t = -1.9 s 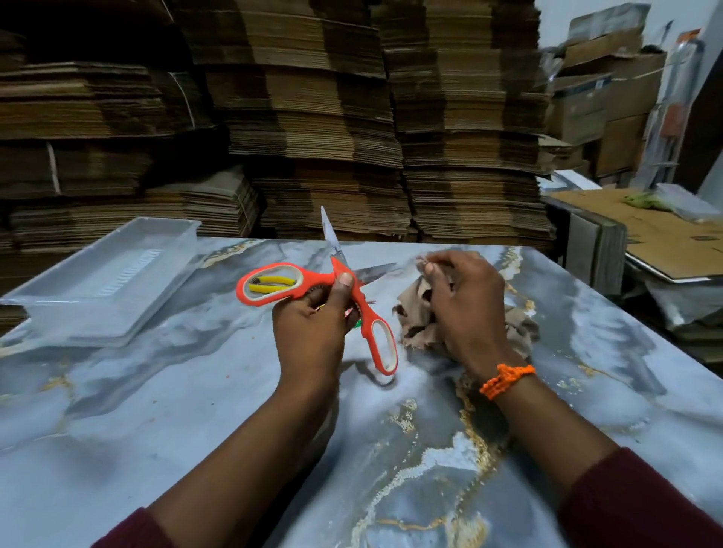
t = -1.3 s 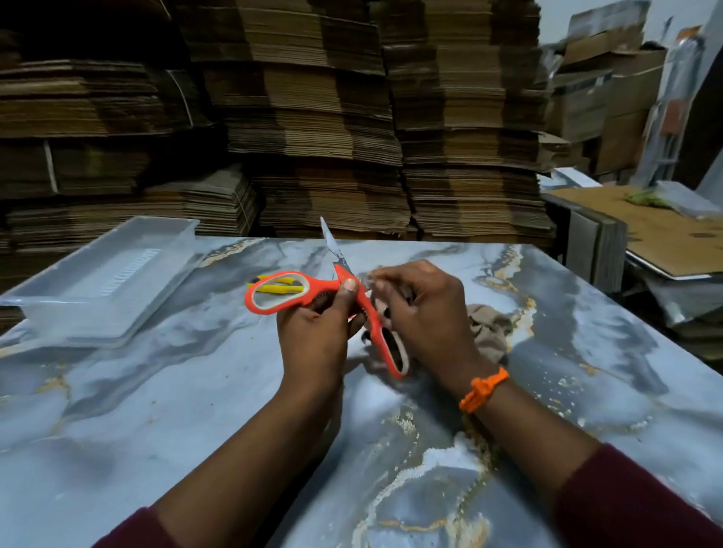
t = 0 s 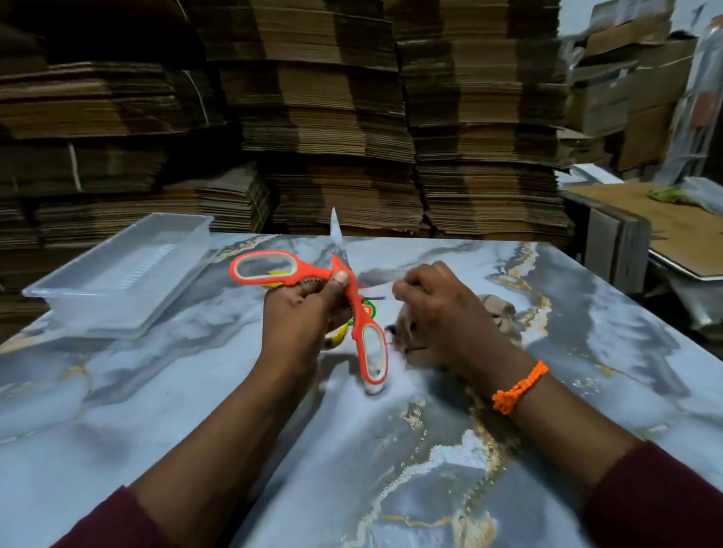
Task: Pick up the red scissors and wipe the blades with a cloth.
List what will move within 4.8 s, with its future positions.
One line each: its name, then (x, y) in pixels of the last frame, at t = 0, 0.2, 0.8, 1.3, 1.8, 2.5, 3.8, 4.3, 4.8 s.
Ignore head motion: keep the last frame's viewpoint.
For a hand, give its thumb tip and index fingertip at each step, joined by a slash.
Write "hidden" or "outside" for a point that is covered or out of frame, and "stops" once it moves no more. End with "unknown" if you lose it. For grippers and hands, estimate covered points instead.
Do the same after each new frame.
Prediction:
red-handled scissors: (340, 277) (335, 266) (361, 276) (358, 273) (346, 269) (355, 283) (328, 265) (359, 267) (348, 272)
beige cloth: (420, 337) (446, 320) (492, 326) (414, 318) (438, 305) (415, 328) (438, 297) (392, 313) (388, 325)
left hand: (343, 274)/(356, 284) (335, 266)/(347, 271) (363, 278)/(372, 278) (359, 274)/(369, 274) (347, 267)/(360, 271) (359, 281)/(367, 284) (332, 258)/(348, 276) (362, 264)/(380, 281) (353, 271)/(368, 282)
right hand: (419, 318)/(406, 296) (449, 272)/(443, 264) (394, 274)/(387, 264) (408, 274)/(402, 266) (436, 278)/(434, 258) (411, 275)/(408, 275) (436, 262)/(438, 244) (389, 269)/(383, 258) (375, 297)/(376, 274)

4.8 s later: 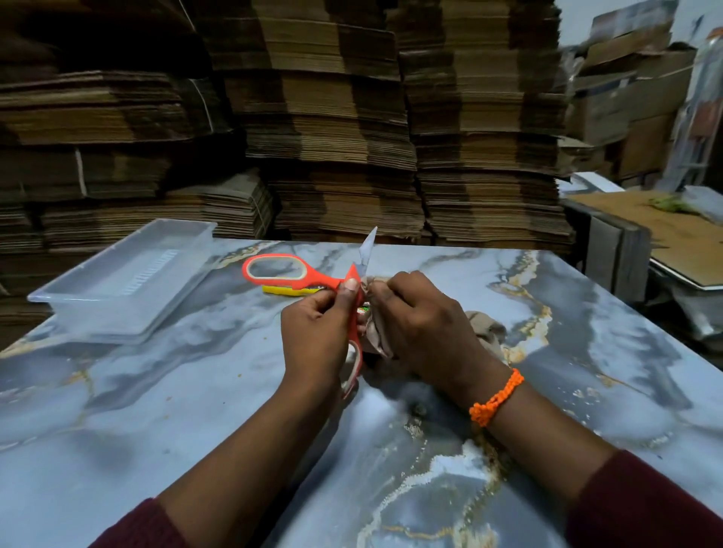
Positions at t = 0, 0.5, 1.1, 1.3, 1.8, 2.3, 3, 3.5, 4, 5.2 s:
red-handled scissors: (350, 280) (350, 274) (344, 275) (360, 278) (356, 290) (356, 279) (347, 270) (321, 271) (328, 278) (396, 311)
beige cloth: (390, 333) (484, 335) (440, 308) (491, 338) (488, 340) (482, 342) (488, 338) (443, 328) (423, 358) (470, 312)
left hand: (355, 279)/(370, 290) (353, 271)/(371, 285) (349, 268)/(361, 297) (362, 272)/(372, 302) (360, 284)/(371, 310) (360, 271)/(371, 299) (350, 270)/(361, 295) (324, 266)/(339, 288) (333, 272)/(346, 297) (405, 304)/(407, 339)
right hand: (376, 305)/(378, 282) (392, 290)/(389, 287) (448, 269)/(448, 252) (387, 303)/(381, 290) (394, 327)/(378, 307) (385, 293)/(380, 290) (387, 292)/(384, 285) (445, 286)/(441, 280) (404, 328)/(406, 330) (480, 264)/(476, 263)

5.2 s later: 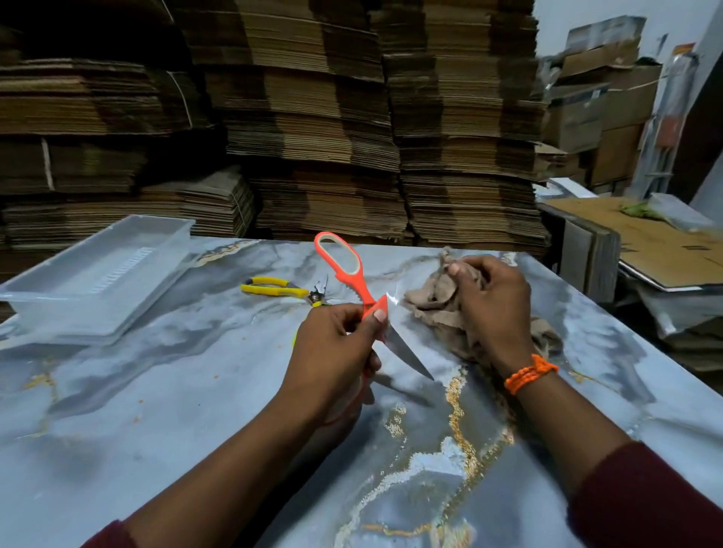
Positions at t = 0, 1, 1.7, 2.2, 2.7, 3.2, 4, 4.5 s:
red-handled scissors: (376, 310) (347, 308) (366, 317) (347, 307) (367, 310) (360, 311) (370, 317) (369, 319)
beige cloth: (450, 311) (470, 338) (417, 326) (397, 349) (416, 351) (424, 306) (412, 328) (412, 334)
left hand: (386, 303)/(387, 337) (357, 305)/(366, 333) (372, 307)/(377, 341) (357, 303)/(365, 336) (375, 306)/(375, 339) (370, 302)/(373, 337) (376, 311)/(381, 344) (377, 310)/(379, 346)
right hand: (459, 264)/(456, 263) (378, 314)/(365, 294) (417, 283)/(406, 270) (367, 307)/(363, 288) (374, 287)/(386, 267) (427, 282)/(437, 259) (404, 283)/(401, 274) (401, 290)/(398, 282)

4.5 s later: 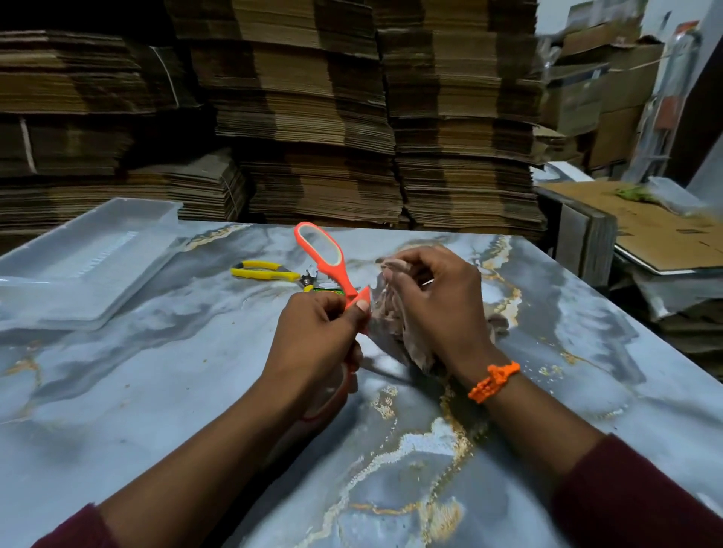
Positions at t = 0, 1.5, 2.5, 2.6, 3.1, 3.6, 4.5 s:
red-handled scissors: (360, 301) (361, 294) (342, 277) (336, 285) (329, 303) (341, 302) (338, 256)
beige cloth: (404, 316) (413, 344) (440, 318) (426, 328) (391, 352) (437, 314) (423, 369)
left hand: (368, 292)/(371, 328) (364, 298)/(362, 312) (344, 277)/(347, 294) (337, 284)/(342, 296) (336, 296)/(344, 309) (344, 300)/(341, 319) (338, 256)/(345, 276)
right hand: (393, 272)/(390, 264) (380, 307)/(374, 289) (434, 237)/(421, 224) (404, 258)/(401, 224) (366, 290)/(352, 273) (436, 256)/(428, 247) (366, 291)/(375, 326)

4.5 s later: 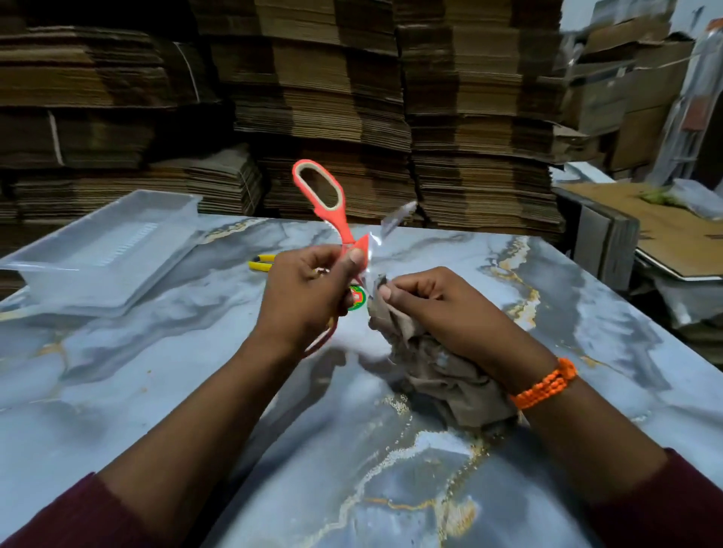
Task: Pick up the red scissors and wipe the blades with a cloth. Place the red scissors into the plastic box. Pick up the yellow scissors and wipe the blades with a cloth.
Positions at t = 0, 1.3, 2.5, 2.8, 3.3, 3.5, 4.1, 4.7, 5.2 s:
red-handled scissors: (357, 251) (352, 284) (353, 271) (352, 263) (240, 226) (201, 218) (80, 365) (108, 363) (108, 363)
beige cloth: (441, 367) (422, 358) (488, 314) (488, 314) (488, 314) (488, 314) (488, 314) (488, 314) (476, 298)
clear plastic box: (108, 247) (108, 247) (108, 247) (108, 247) (108, 247) (63, 230) (49, 376) (128, 343) (103, 346)
left hand: (358, 251)/(363, 271) (359, 274)/(367, 282) (353, 281)/(347, 241) (343, 271)/(358, 266) (125, 290)/(99, 253) (83, 292)/(76, 291) (97, 517)/(104, 479) (72, 517)/(69, 477) (346, 304)/(319, 310)
right hand: (384, 287)/(392, 323) (381, 285)/(378, 269) (387, 278)/(381, 305) (368, 279)/(363, 326) (245, 248)/(236, 282) (207, 236)/(198, 272) (103, 357)/(79, 392) (147, 342)/(152, 332) (462, 270)/(486, 275)

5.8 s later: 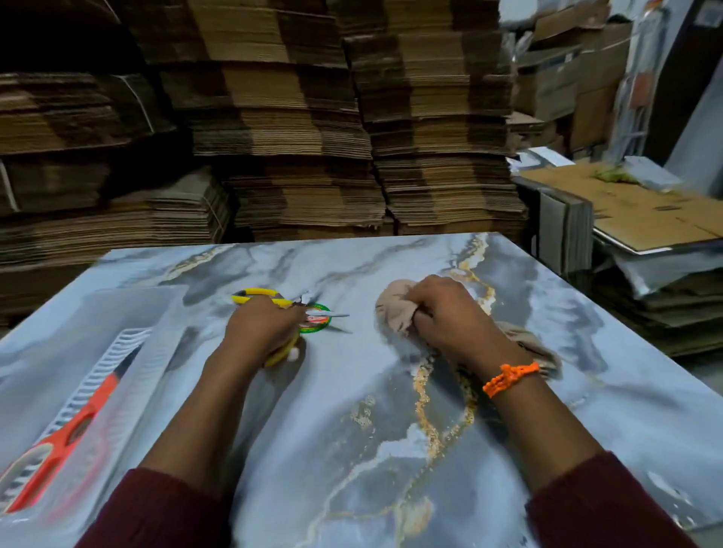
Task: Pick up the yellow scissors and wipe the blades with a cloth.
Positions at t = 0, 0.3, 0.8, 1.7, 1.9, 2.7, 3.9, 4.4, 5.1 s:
beige cloth: (412, 314) (417, 305) (395, 323) (406, 336) (409, 335) (372, 318) (397, 322) (378, 294) (337, 337)
yellow-handled scissors: (296, 310) (304, 301) (270, 277) (284, 286) stops
left hand: (301, 311)/(291, 333) (328, 326)/(322, 326) (291, 285)/(293, 289) (303, 289)/(313, 287) (302, 289)/(314, 291) (306, 278)/(319, 294) (299, 279)/(316, 292) stops
right hand: (418, 317)/(412, 322) (428, 270)/(420, 252) (384, 284)/(363, 279) (320, 294)/(322, 292) (323, 298)/(311, 283) (375, 267)/(373, 269) (327, 282)/(323, 274) (401, 259)/(403, 247) (319, 283)/(319, 275)

